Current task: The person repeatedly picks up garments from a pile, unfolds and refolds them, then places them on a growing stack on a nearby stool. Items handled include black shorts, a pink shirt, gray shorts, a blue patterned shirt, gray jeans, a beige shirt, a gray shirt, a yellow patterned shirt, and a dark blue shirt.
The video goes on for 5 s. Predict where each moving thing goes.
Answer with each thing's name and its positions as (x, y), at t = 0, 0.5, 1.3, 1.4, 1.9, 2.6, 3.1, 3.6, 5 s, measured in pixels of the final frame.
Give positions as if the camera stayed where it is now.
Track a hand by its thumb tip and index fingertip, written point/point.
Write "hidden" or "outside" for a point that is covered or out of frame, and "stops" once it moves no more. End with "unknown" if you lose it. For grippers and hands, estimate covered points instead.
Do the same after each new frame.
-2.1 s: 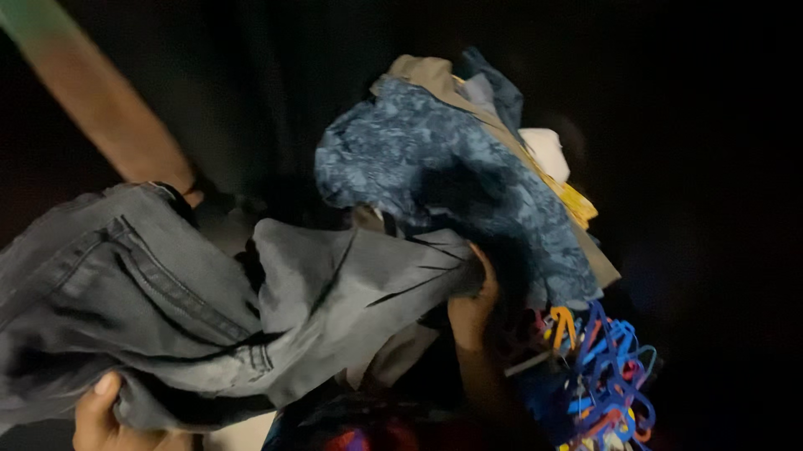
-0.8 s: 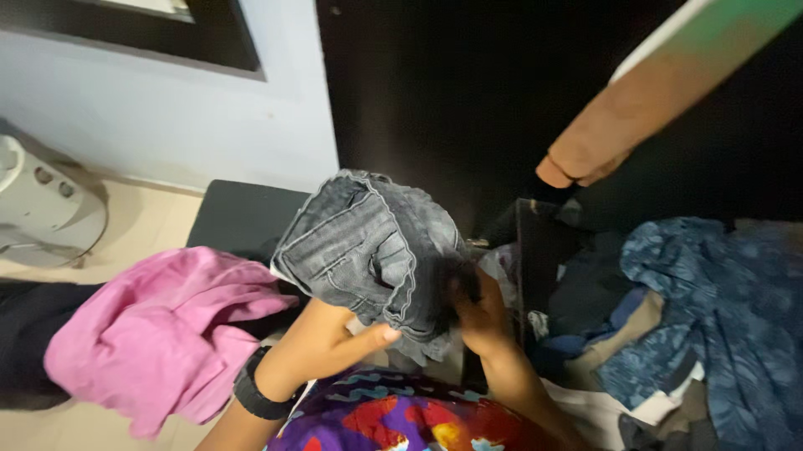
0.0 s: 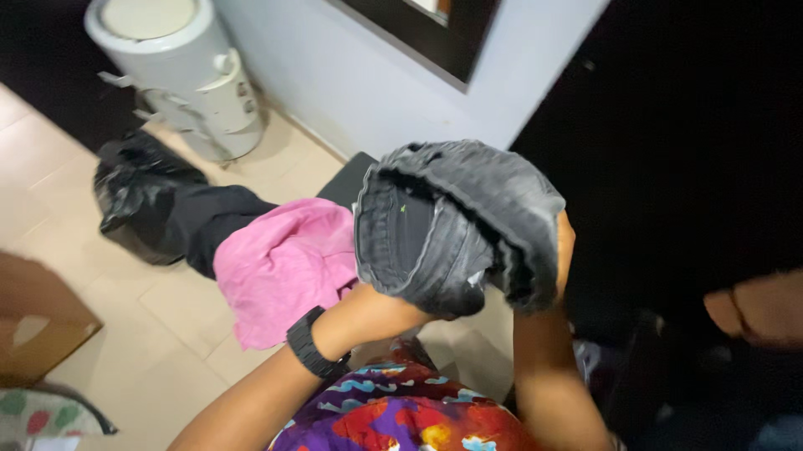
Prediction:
faded gray jeans: (454, 225) (370, 189) (184, 193) (181, 208) (260, 220) stops
left hand: (450, 309)/(461, 273) (392, 173)/(394, 152) (113, 186)/(115, 163) (102, 210)/(107, 187) (244, 235)/(227, 228) (303, 223)/(331, 196) (372, 276)/(398, 250) (478, 322)/(500, 295) outside
right hand: (520, 216)/(502, 189) (418, 208)/(440, 96) (333, 115)/(319, 83) (310, 132)/(282, 99) (296, 200)/(286, 193) (401, 185)/(358, 185) (490, 256)/(431, 243) (612, 340)/(539, 300) outside

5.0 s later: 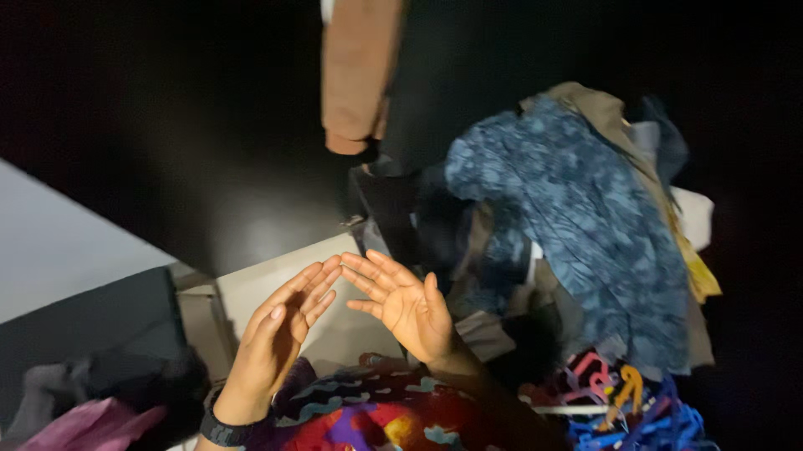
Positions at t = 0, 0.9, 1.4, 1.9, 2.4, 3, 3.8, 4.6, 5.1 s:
blue patterned shirt: (583, 225) (583, 225) (583, 225) (585, 180) (558, 194) (536, 207) (420, 209) (268, 233) (163, 280)
left hand: (280, 303)/(321, 265) (439, 223)/(467, 217) (514, 183)/(532, 181) (500, 183)/(511, 179) (493, 184)/(502, 159) (469, 252)/(494, 215) (332, 204)/(360, 186) (161, 261)/(133, 219) outside
right hand: (434, 272)/(368, 252) (556, 267)/(512, 225) (564, 210)/(559, 194) (552, 205)/(561, 191) (477, 233)/(486, 238) (555, 192)/(558, 187) (456, 248)/(449, 224) (335, 246)/(358, 165) (259, 251)/(253, 243)

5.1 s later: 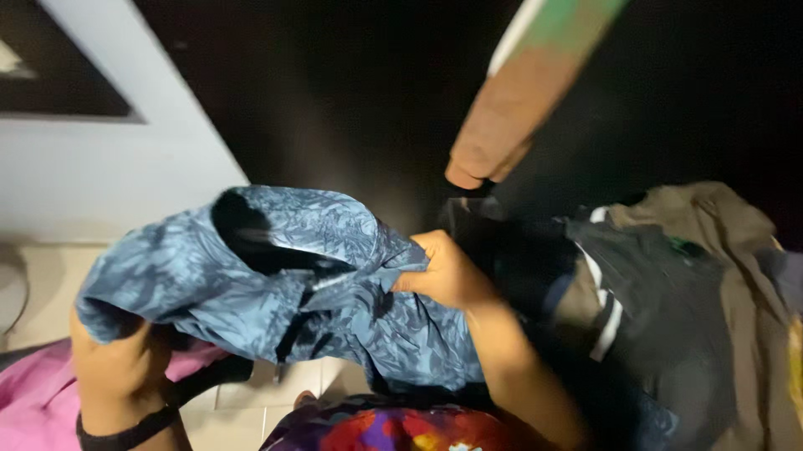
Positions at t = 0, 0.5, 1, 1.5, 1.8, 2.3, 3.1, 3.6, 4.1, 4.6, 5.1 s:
blue patterned shirt: (307, 288) (253, 291) (210, 313) (185, 351) (75, 404) outside (120, 444) stops
left hand: (161, 292)/(150, 261) (85, 344)/(83, 321) (178, 320)/(157, 286) (57, 357)/(26, 329) outside outside (121, 419)/(58, 425) outside/(33, 394) (19, 421)/(128, 331) (185, 350)/(254, 293) (323, 294)/(368, 257)
right hand: (389, 286)/(387, 276) (289, 205)/(275, 206) (175, 313)/(166, 311) (186, 377)/(182, 332) (119, 312)/(114, 292) outside (169, 414)/(125, 387) (83, 342)/(65, 362) (204, 294)/(170, 304) (338, 265)/(287, 268) (462, 254)/(403, 239)

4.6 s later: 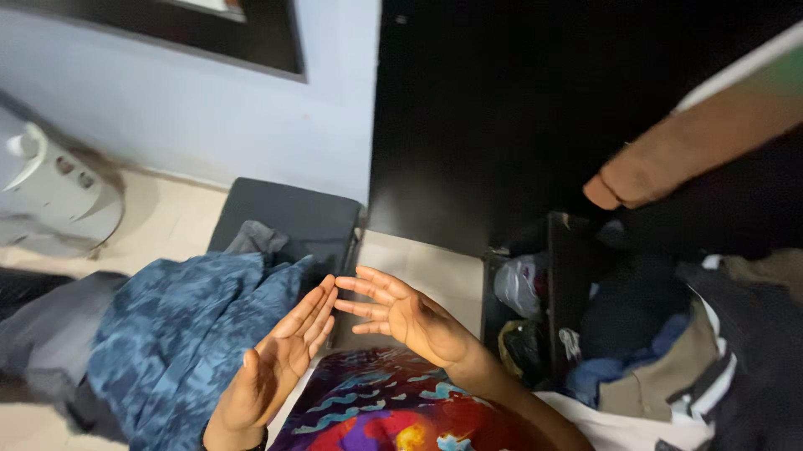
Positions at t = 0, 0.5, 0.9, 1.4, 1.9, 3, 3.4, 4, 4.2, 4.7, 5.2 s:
dark gray jeans with green label: (759, 357) (759, 357) (759, 357) (759, 357) (759, 357) outside outside outside outside outside outside
left hand: (248, 353)/(321, 287) (402, 334)/(449, 284) (528, 345)/(561, 320) (694, 368)/(708, 365) (798, 369)/outside outside (781, 339)/(774, 344) (706, 301)/(724, 305) (705, 305)/(725, 303) (674, 294)/(709, 301) (726, 351)/(722, 305)
right hand: (418, 292)/(359, 270) (570, 327)/(495, 278) (727, 396)/(625, 328) outside/(771, 390) outside outside outside outside outside outside outside

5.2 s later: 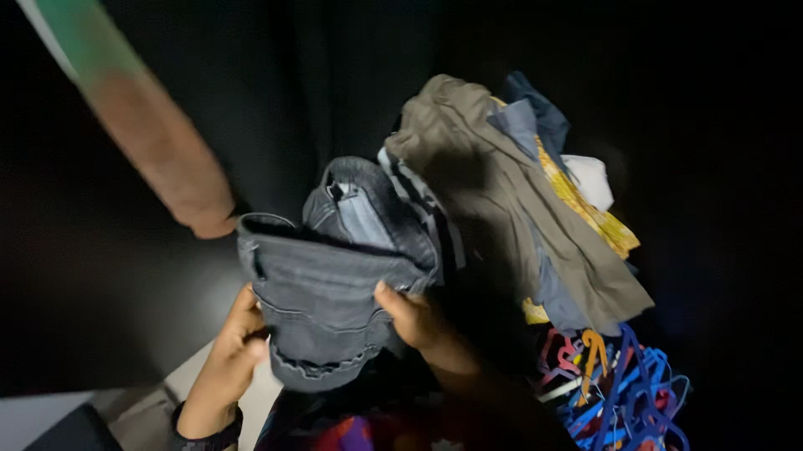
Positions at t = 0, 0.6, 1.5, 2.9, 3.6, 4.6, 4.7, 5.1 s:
dark gray jeans with green label: (339, 288) (222, 392) outside outside outside outside stops
left hand: (258, 344)/(275, 281) (154, 448)/(162, 396) outside unknown
right hand: (379, 288)/(365, 276) (330, 302)/(298, 304) outside outside unknown

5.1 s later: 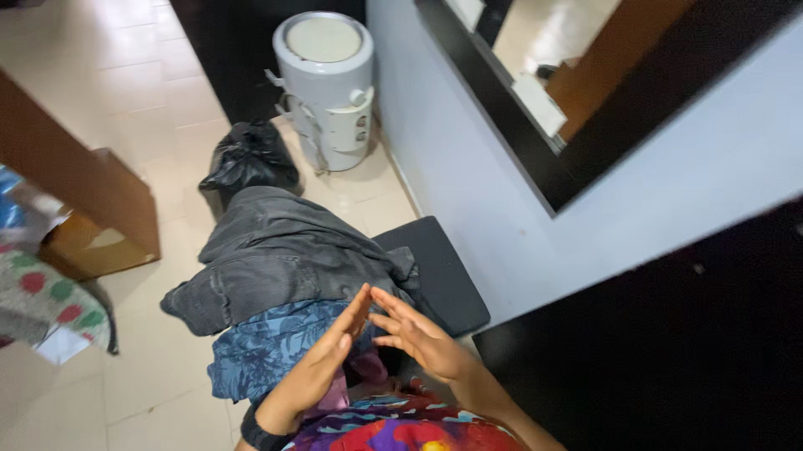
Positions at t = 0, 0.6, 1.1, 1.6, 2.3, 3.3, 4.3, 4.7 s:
left hand: (347, 338)/(362, 295) outside/(452, 393) outside outside outside outside unknown
right hand: (408, 318)/(381, 294) outside/(484, 396) outside outside unknown

